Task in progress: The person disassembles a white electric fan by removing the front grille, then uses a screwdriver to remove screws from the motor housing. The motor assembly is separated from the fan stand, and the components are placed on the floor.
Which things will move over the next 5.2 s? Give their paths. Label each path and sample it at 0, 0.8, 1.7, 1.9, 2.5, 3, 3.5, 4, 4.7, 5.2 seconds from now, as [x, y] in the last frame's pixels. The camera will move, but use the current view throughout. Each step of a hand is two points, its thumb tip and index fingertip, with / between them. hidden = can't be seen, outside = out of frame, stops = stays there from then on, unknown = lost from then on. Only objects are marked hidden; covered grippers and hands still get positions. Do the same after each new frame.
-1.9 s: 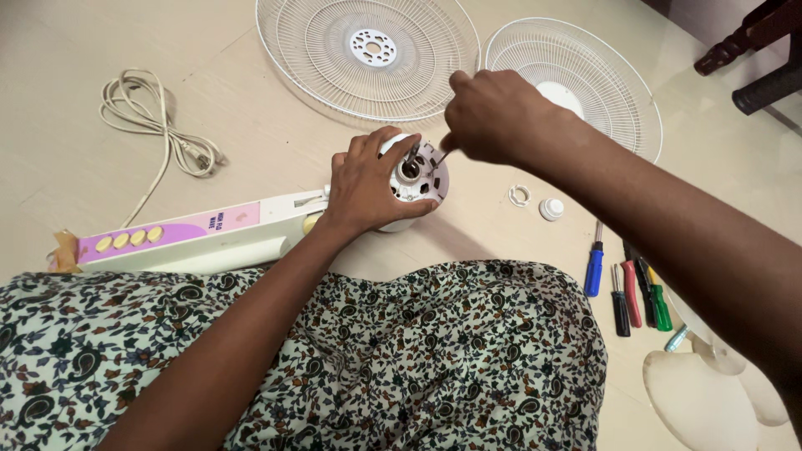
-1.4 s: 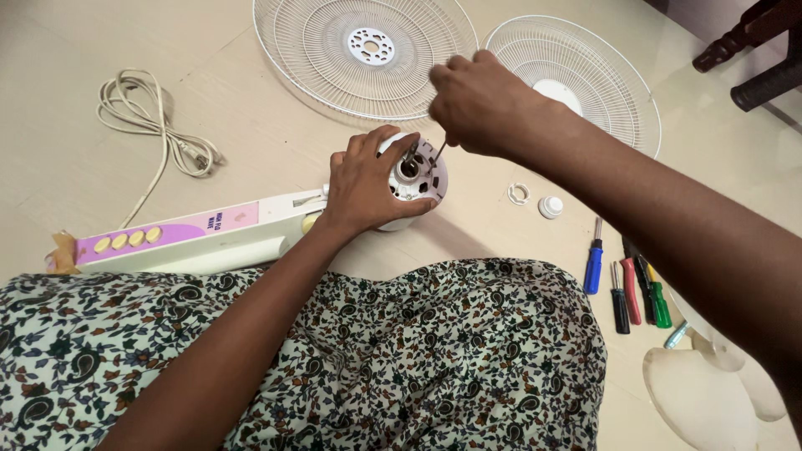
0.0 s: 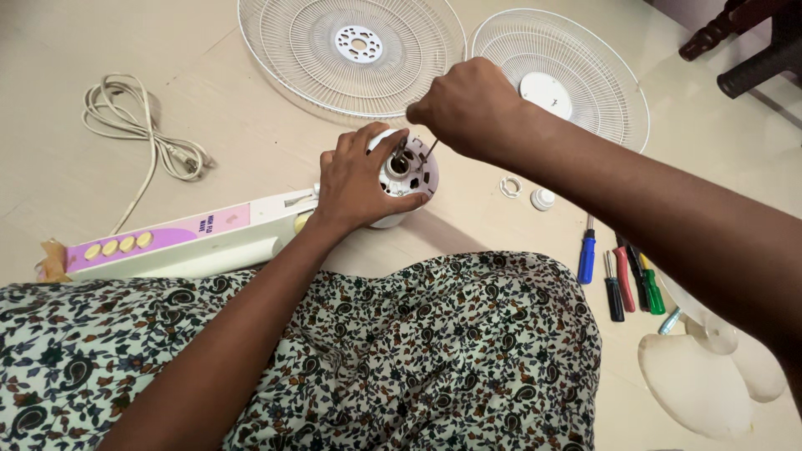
green-handled screwdriver with bare metal shaft: [432, 147] [434, 142] [425, 143] [426, 136] [429, 140] [439, 171] [429, 185] [429, 186] [536, 145] [492, 195]
right hand: [443, 117]/[439, 119] [434, 129]/[452, 113] [433, 136]/[448, 116] [424, 123]/[426, 109] [430, 120]/[420, 112] [418, 181]/[412, 165] [417, 170]/[420, 162] [416, 175]/[416, 164] [509, 164]/[512, 157] [490, 208]/[497, 202]

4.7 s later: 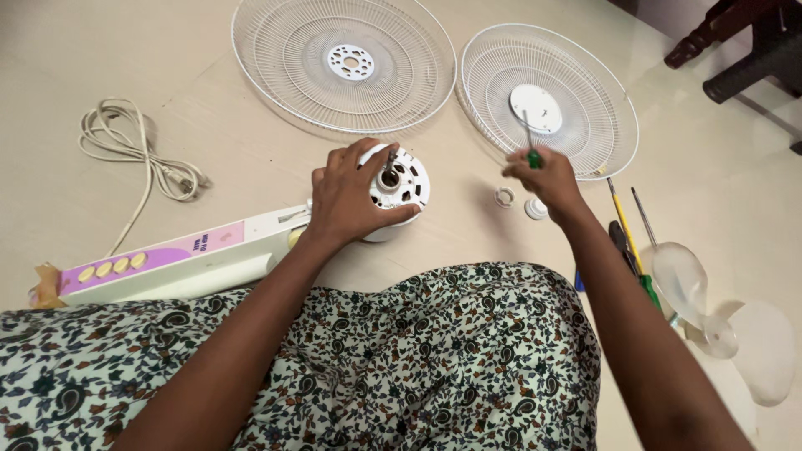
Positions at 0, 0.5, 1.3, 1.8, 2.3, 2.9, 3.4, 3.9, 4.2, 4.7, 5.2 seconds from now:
green-handled screwdriver with bare metal shaft: [533, 153] [492, 203] [484, 205] [447, 200] [416, 179] [398, 169] [441, 196] [437, 197] [443, 195] [430, 198] [440, 200]
left hand: [412, 216]/[393, 149] [412, 215]/[393, 150] [413, 233]/[396, 151] [411, 234]/[394, 150] [411, 238]/[396, 153] stops
right hand: [507, 173]/[509, 166] [491, 216]/[497, 209] [505, 192]/[504, 191] [460, 192]/[463, 188] [413, 176]/[427, 166] [383, 173]/[397, 178] [450, 194]/[456, 188] [454, 199]/[445, 192] [456, 201]/[455, 192] [445, 202]/[431, 187] [449, 206]/[440, 193]

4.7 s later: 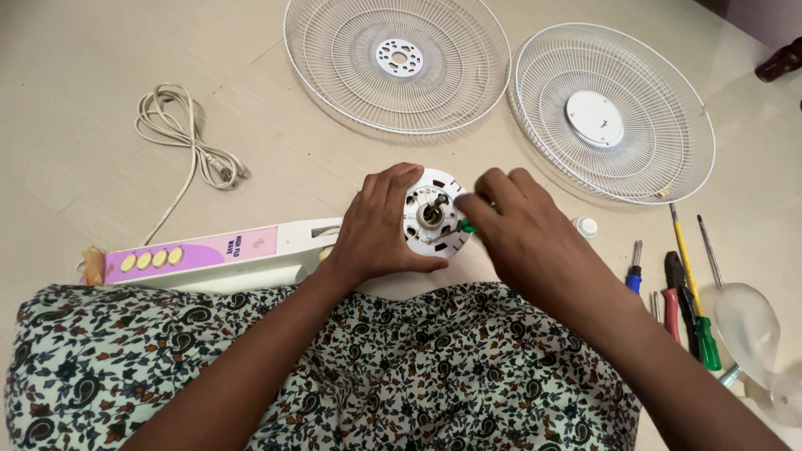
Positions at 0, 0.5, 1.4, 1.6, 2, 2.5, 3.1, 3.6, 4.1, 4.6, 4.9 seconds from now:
green-handled screwdriver with bare metal shaft: [465, 227] [477, 228] [481, 229] [470, 226] [457, 233] [454, 233] [455, 226] [445, 239] [439, 244] [486, 262] [489, 271]
left hand: [443, 264]/[418, 168] [443, 264]/[421, 170] [442, 266]/[422, 170] [443, 267]/[421, 171] [443, 267]/[419, 171] [441, 265]/[416, 170] [440, 265]/[417, 169] [436, 259]/[413, 165] [432, 255]/[412, 164] [439, 257]/[409, 170] [440, 260]/[412, 194]
right hand: [482, 234]/[467, 214] [486, 236]/[478, 220] [476, 243]/[496, 222] [476, 229]/[485, 219] [474, 228]/[488, 221] [472, 231]/[484, 217] [479, 213]/[469, 205] [439, 246]/[433, 231] [436, 243]/[435, 232] [484, 274]/[496, 262] [482, 279]/[491, 264]

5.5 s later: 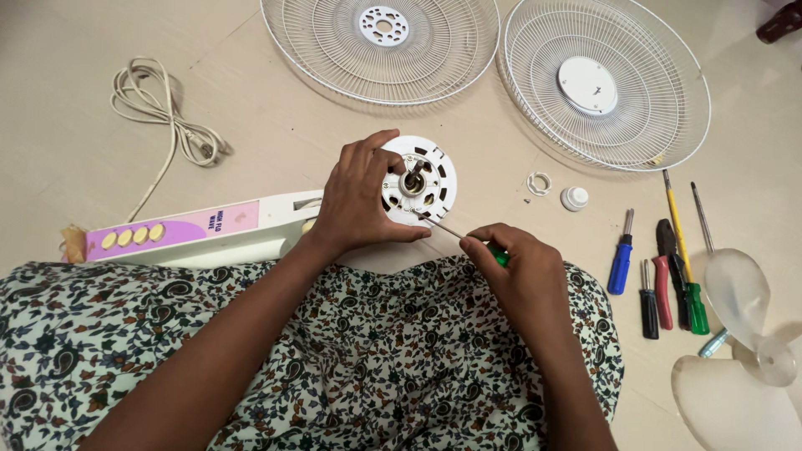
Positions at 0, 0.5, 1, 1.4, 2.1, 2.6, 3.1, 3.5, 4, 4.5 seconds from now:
green-handled screwdriver with bare metal shaft: [482, 246] [436, 193] [416, 198] [410, 198] [407, 201] [411, 198] [431, 204] [412, 208] [413, 204] [415, 196]
left hand: [424, 232]/[396, 170] [426, 228]/[398, 149] [422, 229]/[392, 142] [419, 228]/[386, 132] [419, 229]/[386, 135] [421, 231]/[385, 134] [423, 227]/[388, 133] stops
right hand: [465, 241]/[473, 239] [444, 191]/[469, 175] [427, 173]/[428, 156] [411, 173]/[408, 151] [408, 178]/[414, 158] [420, 179]/[417, 150] [429, 208]/[420, 192] [423, 213]/[413, 199] [423, 208]/[416, 197] [417, 208]/[420, 192]

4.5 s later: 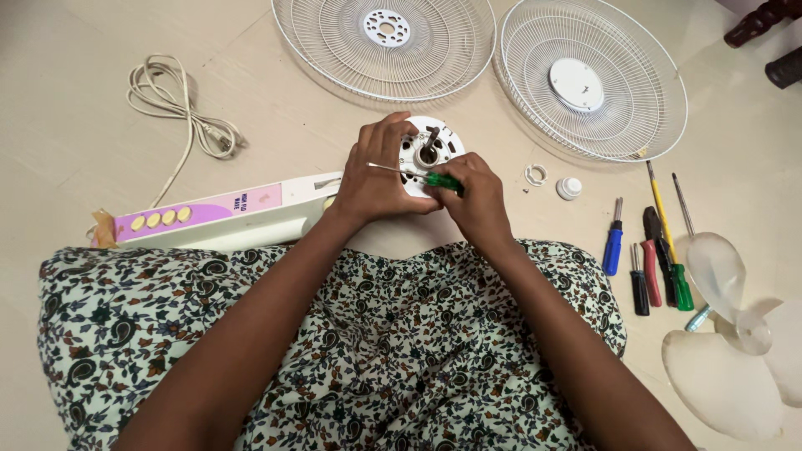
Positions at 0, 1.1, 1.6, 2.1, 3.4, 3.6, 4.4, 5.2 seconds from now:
green-handled screwdriver with bare metal shaft: [430, 179] [492, 191] [482, 191] [446, 144] [430, 147] [429, 151] [432, 149] [365, 263]
left hand: [435, 203]/[410, 127] [436, 200]/[417, 161] [435, 198]/[418, 165] [431, 197]/[416, 166] [432, 196]/[414, 168] [431, 196]/[414, 167] stops
right hand: [432, 190]/[435, 175] [496, 200]/[499, 190] [488, 196]/[493, 195] [465, 131]/[470, 126] [424, 123]/[422, 113] [426, 128]/[430, 116] [441, 141]/[456, 124] [433, 171]/[432, 163]

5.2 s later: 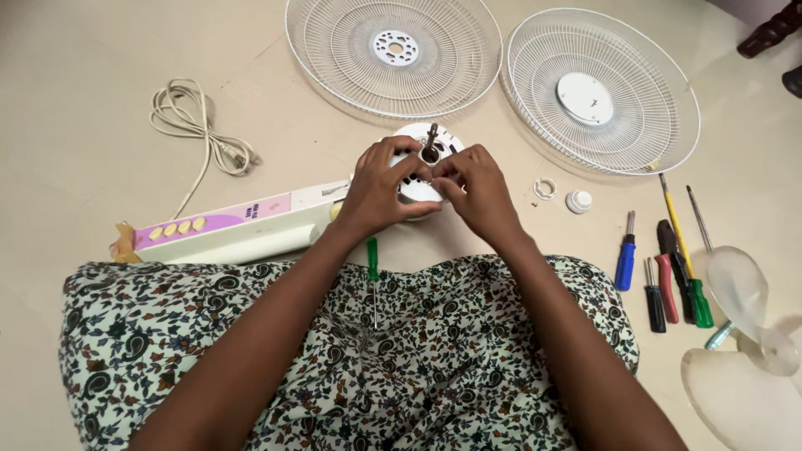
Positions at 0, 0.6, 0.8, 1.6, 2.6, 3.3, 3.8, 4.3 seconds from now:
green-handled screwdriver with bare metal shaft: [372, 276] [387, 266] [391, 264] [489, 208] [497, 218] [489, 187] [490, 206] [494, 207]
right hand: [439, 184]/[438, 176] [376, 267]/[360, 259] [400, 264]/[391, 261] [495, 213]/[500, 219] [500, 221]/[499, 223] [499, 194]/[504, 194] [500, 211]/[493, 209] [502, 212]/[496, 208]

